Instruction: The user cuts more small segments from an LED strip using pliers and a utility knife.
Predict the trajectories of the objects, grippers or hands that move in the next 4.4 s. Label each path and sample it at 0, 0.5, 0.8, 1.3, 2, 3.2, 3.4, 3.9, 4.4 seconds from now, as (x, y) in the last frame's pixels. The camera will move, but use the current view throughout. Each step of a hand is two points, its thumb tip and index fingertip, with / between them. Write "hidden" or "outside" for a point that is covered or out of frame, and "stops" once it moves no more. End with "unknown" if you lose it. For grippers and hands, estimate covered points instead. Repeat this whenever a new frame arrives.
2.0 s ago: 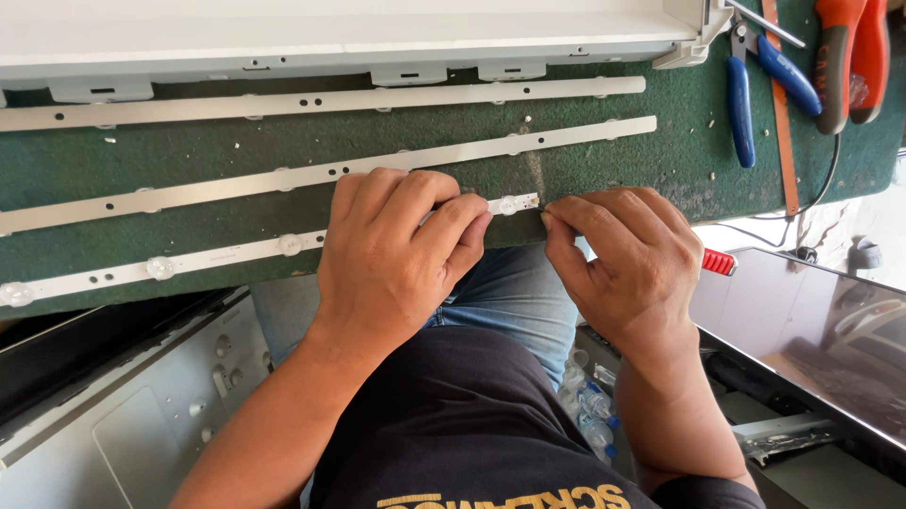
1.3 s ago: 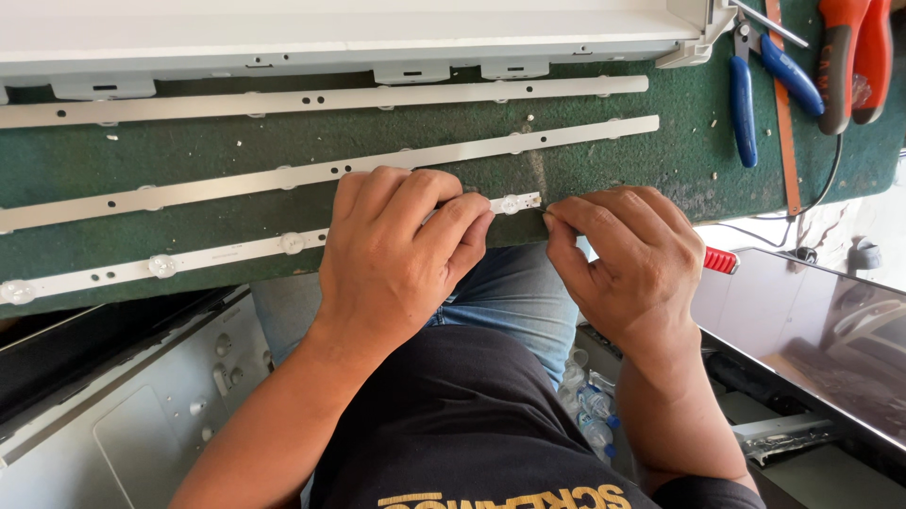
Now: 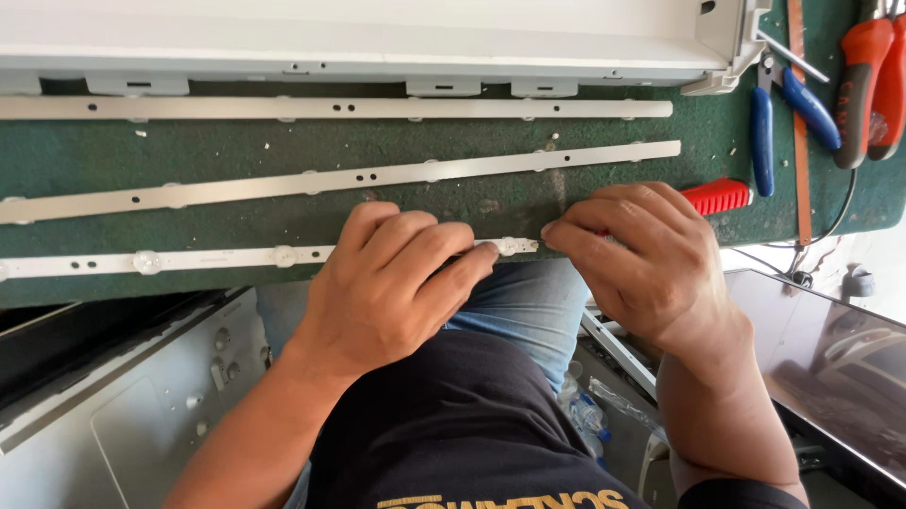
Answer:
right hand: (567, 226)/(548, 236) (551, 226)/(554, 239) (554, 225)/(553, 240) (554, 226)/(554, 241) (551, 227)/(554, 241) (555, 225)/(553, 243) (556, 223)/(554, 242) (555, 227)/(555, 245) (560, 220)/(568, 233)

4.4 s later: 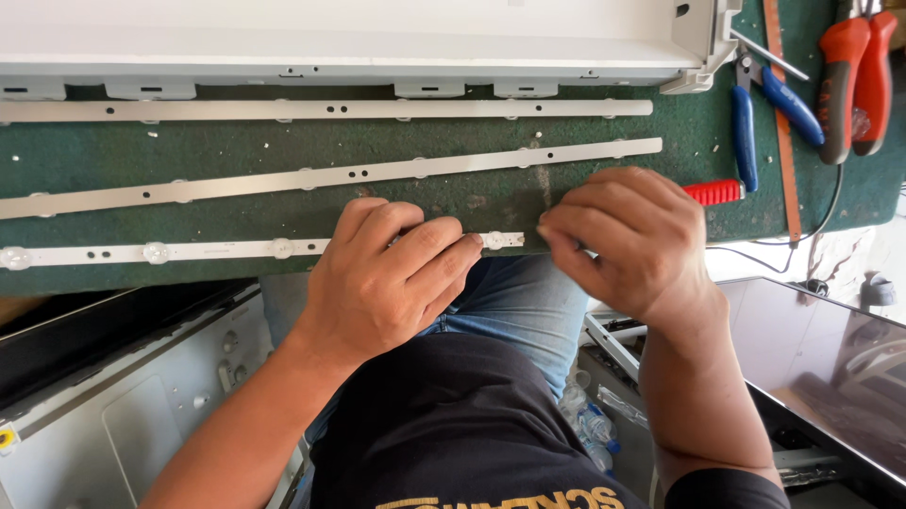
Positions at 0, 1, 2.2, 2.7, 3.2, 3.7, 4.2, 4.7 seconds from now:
white LED strip: (156, 253) (154, 257) (134, 275) (121, 272) (121, 275) (119, 278) (129, 272) (119, 220)
white LED strip: (307, 178) (307, 178) (307, 178) (307, 178) (307, 178) (307, 178) (307, 178) (285, 169)
blue-handled cutting pliers: (760, 103) (759, 90) (594, 274) (565, 282) (554, 284) (558, 282) (662, 278) (725, 178)
left hand: (473, 241)/(471, 245) (475, 263)/(470, 264) (450, 279)/(457, 283) (438, 288)/(440, 292) (436, 295)/(441, 295) (433, 297)/(440, 295) (432, 263)/(446, 291) (392, 174)/(404, 169)
right hand: (541, 214)/(549, 227) (749, 131)/(758, 122) (582, 281)/(589, 277) (550, 302)/(582, 300) (541, 306)/(580, 304) (541, 305)/(582, 305) (643, 289)/(672, 286) (671, 201)/(719, 174)

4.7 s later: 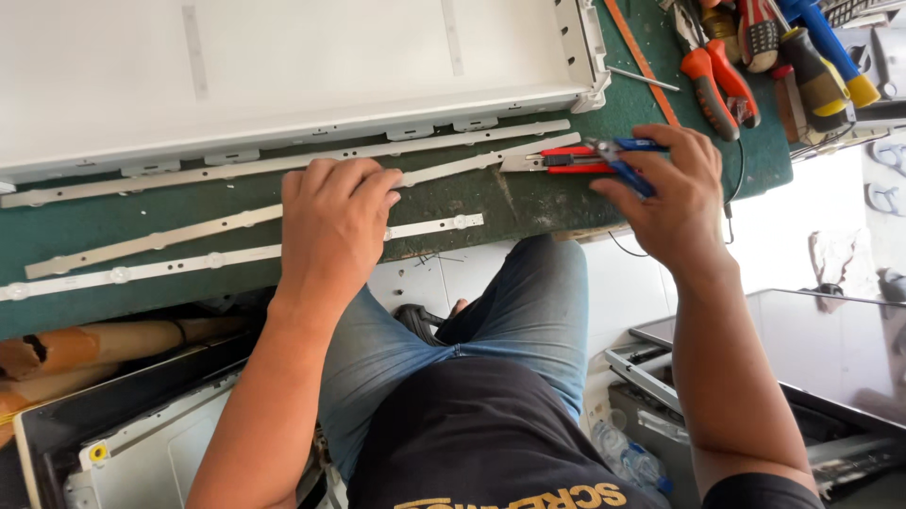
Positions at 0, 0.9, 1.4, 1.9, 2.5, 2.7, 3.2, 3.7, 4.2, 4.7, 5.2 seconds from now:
white LED strip: (314, 202) (272, 220) (258, 195) (191, 233) (116, 276) (186, 265) (224, 259) (211, 269) (212, 282) stops
blue-handled cutting pliers: (626, 158) (852, 462) (766, 287) (626, 298) (486, 212) (482, 212) (485, 207) (544, 192) (542, 247) (532, 249) (528, 250)
left hand: (389, 191)/(395, 182) (378, 228)/(375, 205) (365, 201)/(374, 177) unknown
right hand: (594, 182)/(620, 156) (885, 508)/(792, 496) (748, 303)/(733, 314) (597, 324)/(581, 313) (469, 230)/(484, 215) (457, 224)/(473, 209) (459, 225)/(478, 209) (512, 208)/(531, 198) (525, 260)/(543, 251) (512, 262)/(536, 256) (509, 260)/(544, 258)

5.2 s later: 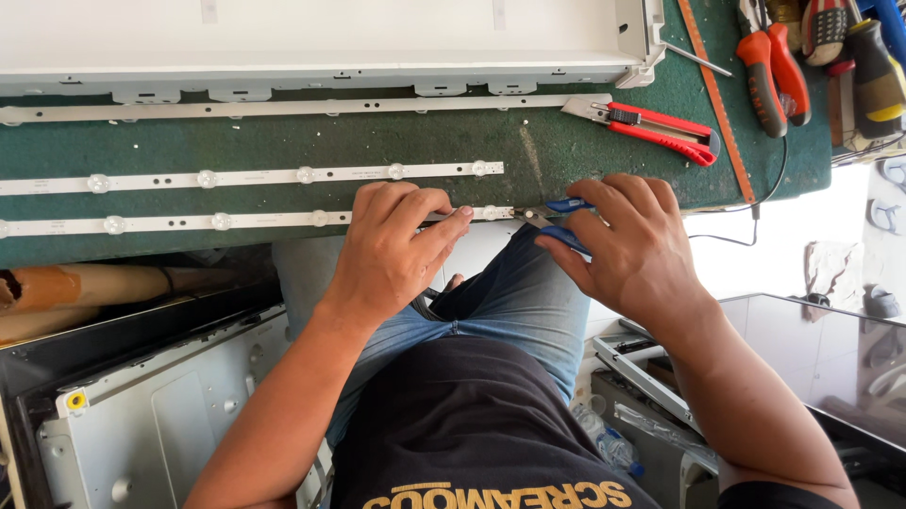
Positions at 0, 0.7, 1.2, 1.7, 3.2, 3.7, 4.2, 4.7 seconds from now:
white LED strip: (221, 221) (220, 219) (224, 219) (210, 216) (209, 184) stops
white LED strip: (314, 107) (314, 107) (314, 107) (314, 107) (325, 97) outside (165, 202) (145, 217)
blue-handled cutting pliers: (562, 222) (556, 224) (607, 209) (614, 200) (784, 165) (773, 216) (608, 208) (506, 180)
left hand: (461, 217)/(465, 215) (461, 218)/(464, 216) (458, 217)/(469, 207) (381, 201)/(372, 167) (251, 110)/(282, 102) outside (219, 203)/(224, 205) (218, 212)/(237, 219)
right hand: (541, 231)/(577, 232) (544, 237)/(576, 242) (582, 216)/(615, 229) (583, 213)/(616, 221) (748, 156)/(775, 155) (731, 199)/(758, 218) (575, 209)/(596, 203) (483, 192)/(502, 184)

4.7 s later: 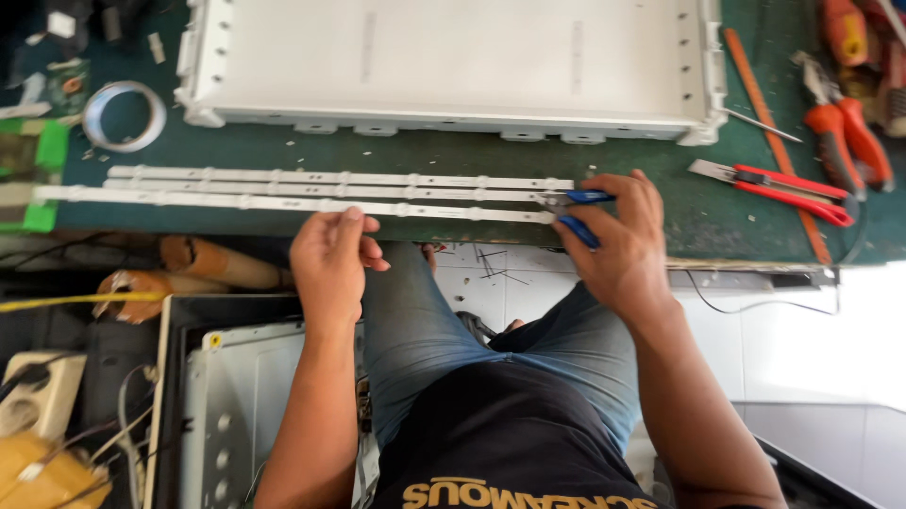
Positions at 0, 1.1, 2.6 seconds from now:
white LED strip: (304, 205) (340, 208) (345, 203)
blue-handled cutting pliers: (575, 212) (637, 257) (617, 250)
left hand: (352, 207)/(362, 216) (527, 235)/(541, 231) (529, 237)/(539, 234)
right hand: (554, 220)/(571, 215) (617, 262)/(637, 262) (601, 257)/(632, 269)

